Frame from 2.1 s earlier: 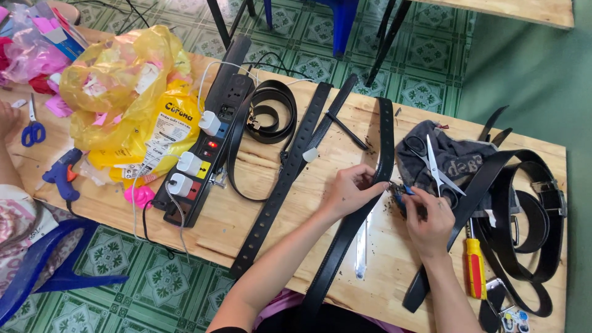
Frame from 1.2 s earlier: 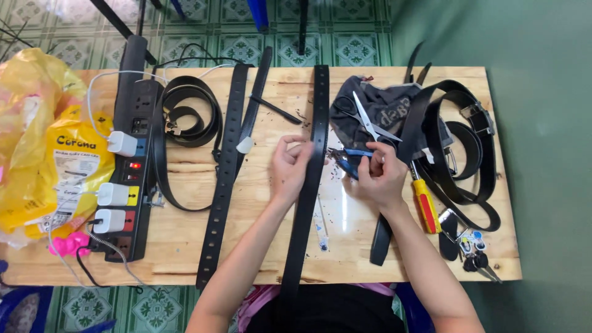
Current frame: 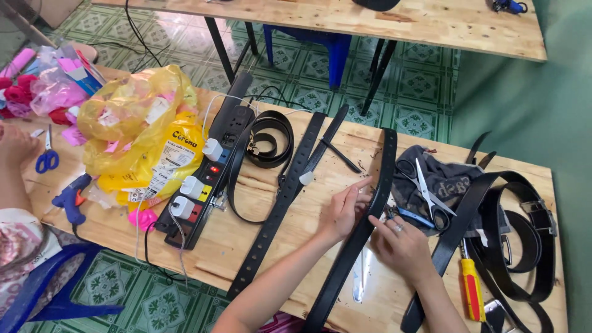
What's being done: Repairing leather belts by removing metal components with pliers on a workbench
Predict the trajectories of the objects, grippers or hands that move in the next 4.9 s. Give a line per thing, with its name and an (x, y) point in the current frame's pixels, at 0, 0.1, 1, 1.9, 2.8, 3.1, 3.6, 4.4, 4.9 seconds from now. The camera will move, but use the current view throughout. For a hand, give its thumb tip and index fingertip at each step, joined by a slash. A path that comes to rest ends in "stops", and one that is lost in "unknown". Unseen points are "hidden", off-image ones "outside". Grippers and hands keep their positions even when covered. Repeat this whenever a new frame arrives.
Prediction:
black leather belt strap: (368, 222) (367, 222) (381, 231) (378, 237) (356, 228) (351, 225) stops
black-handled scissors: (425, 191) (425, 191) (425, 191) (425, 191) (425, 191) (426, 193) (424, 192) (413, 215) (410, 212)
left hand: (355, 187)/(371, 178) (356, 188)/(372, 178) (365, 196)/(361, 178) (377, 203)/(384, 198) (369, 191)/(369, 192) (356, 181)/(368, 186) stops
right hand: (378, 230)/(370, 217) (373, 235)/(364, 220) (387, 229)/(380, 219) (382, 238)/(373, 226) (394, 234)/(387, 223) (438, 203)/(434, 202) (428, 208)/(437, 199) (412, 229)/(407, 218) (414, 223)/(403, 214)

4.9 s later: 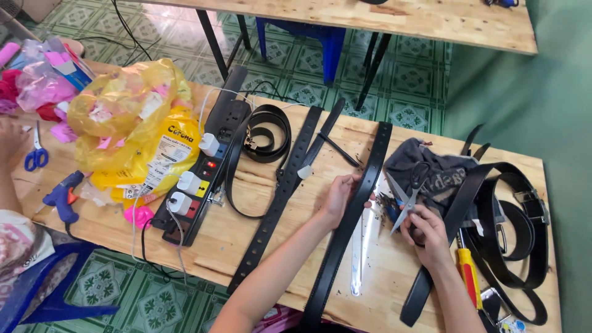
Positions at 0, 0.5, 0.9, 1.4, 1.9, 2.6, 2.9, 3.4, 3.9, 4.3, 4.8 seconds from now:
black-handled scissors: (409, 204) (407, 204) (410, 208) (407, 207) (406, 207) (406, 206) (400, 210) (402, 209) (394, 195) (407, 204) (404, 202)
left hand: (352, 177)/(365, 178) (362, 180)/(373, 182) (364, 180)/(369, 177) (370, 185)/(375, 181) (370, 184)/(375, 178) (364, 182)/(372, 177) (365, 181)/(373, 176) (371, 183)/(378, 177) (376, 193)/(376, 184) (375, 198)/(377, 185) (370, 186)/(374, 186)
right hand: (413, 215)/(403, 206) (413, 218)/(398, 209) (415, 220)/(396, 214) (417, 222)/(397, 208) (415, 222)/(397, 206) (416, 222)/(398, 208) (411, 226)/(398, 209) (408, 223)/(400, 206) (421, 218)/(408, 205) (415, 219)/(406, 206) (426, 237)/(420, 207)

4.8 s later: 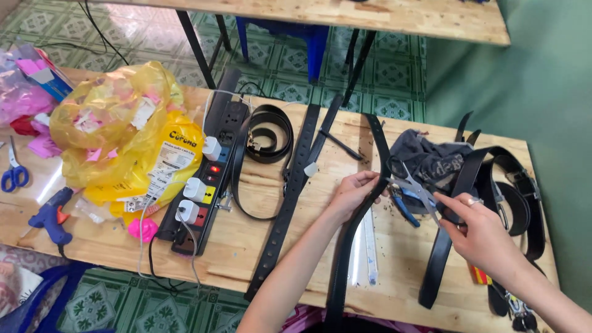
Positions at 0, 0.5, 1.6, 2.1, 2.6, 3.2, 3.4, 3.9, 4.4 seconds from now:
black-handled scissors: (419, 191) (407, 189) (415, 172) (402, 165) (395, 172) (403, 172) (397, 171) (398, 167) (390, 167)
left hand: (381, 178)/(384, 178) (379, 177)/(381, 178) (378, 176)/(380, 179) (375, 174)/(377, 175) (373, 174)/(374, 172) (372, 171)/(375, 174) (374, 173)/(374, 174) (376, 173)/(376, 169) (370, 175)/(369, 169)
right hand: (443, 223)/(434, 195) (441, 212)/(419, 189) (437, 152)/(438, 155) (421, 153)/(421, 153) (421, 170)/(429, 171) (420, 192)/(414, 169) (439, 201)/(418, 184) (422, 181)/(402, 173) (378, 140)/(379, 134)

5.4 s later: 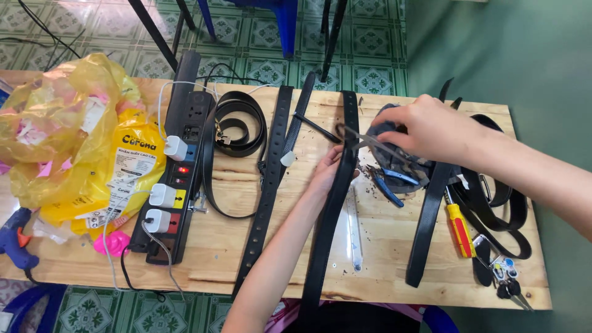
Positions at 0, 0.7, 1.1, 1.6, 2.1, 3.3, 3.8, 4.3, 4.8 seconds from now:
black-handled scissors: (367, 142) (354, 144) (353, 140) (366, 140) (363, 143) (371, 142) (368, 141) stops
right hand: (380, 141)/(381, 131) (350, 167)/(360, 145) (348, 110)/(383, 132) (406, 132)/(380, 131) (396, 135)/(394, 128) (397, 141)/(383, 124) (382, 129)/(381, 136) (368, 155)/(376, 139) (378, 139)/(369, 118)

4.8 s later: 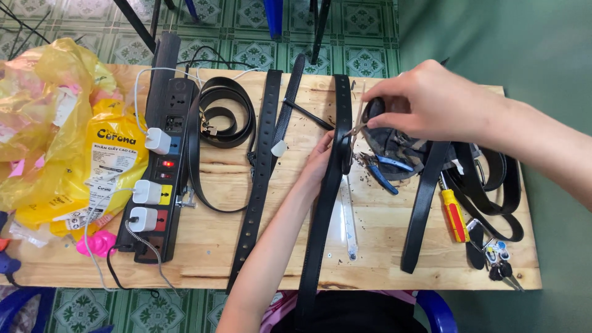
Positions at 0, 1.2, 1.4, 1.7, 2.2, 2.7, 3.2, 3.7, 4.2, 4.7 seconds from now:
black-handled scissors: (358, 128) (362, 126) (357, 129) (352, 129) (358, 123) (364, 131) (374, 137) (370, 138) (368, 139) (407, 144)
left hand: (345, 143)/(343, 136) (342, 144)/(342, 137) (341, 142)/(340, 137) (338, 144)/(337, 138) (342, 143)/(338, 139) (332, 133)/(340, 136) (344, 143)/(346, 138) (340, 138)/(343, 134) (338, 136)/(347, 139) (330, 134)/(338, 138)
right hand: (372, 126)/(362, 103) (375, 91)/(372, 66) (367, 102)/(367, 113) (375, 117)/(380, 101) (374, 131)/(361, 112) (384, 93)/(396, 122) (402, 111)/(409, 131) (398, 117)/(404, 131) (397, 122)/(404, 134) (430, 98)/(444, 128)

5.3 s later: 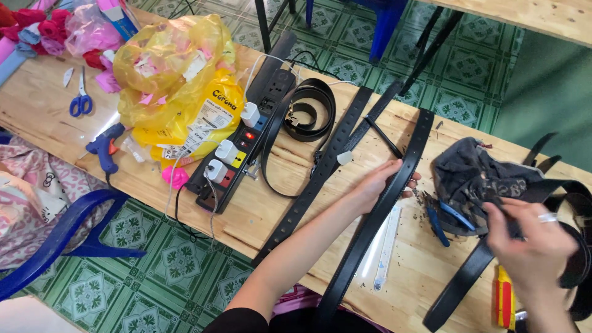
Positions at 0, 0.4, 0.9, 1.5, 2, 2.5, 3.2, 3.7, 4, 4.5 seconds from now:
black leather belt strap: (382, 209) (382, 209) (382, 209) (380, 211) (381, 209) (388, 211) (412, 218) stops
blue-handled pliers: (438, 213) (438, 213) (438, 213) (438, 213) (441, 210) (445, 219) (452, 223) stops
black-handled scissors: (487, 192) (470, 189) (478, 192) (510, 193) (515, 187) stops
left hand: (403, 160)/(406, 167) (401, 162)/(407, 169) (401, 161)/(407, 166) (402, 161)/(408, 167) (398, 160)/(408, 166) (407, 167)/(416, 172) (427, 205)/(431, 202) stops
right hand: (486, 206)/(498, 213) (443, 217)/(454, 225) (453, 217)/(465, 237) (472, 215)/(483, 228) (433, 219)/(452, 220) (436, 225)/(461, 214) (448, 225)/(465, 206) (447, 226)/(466, 208) stops

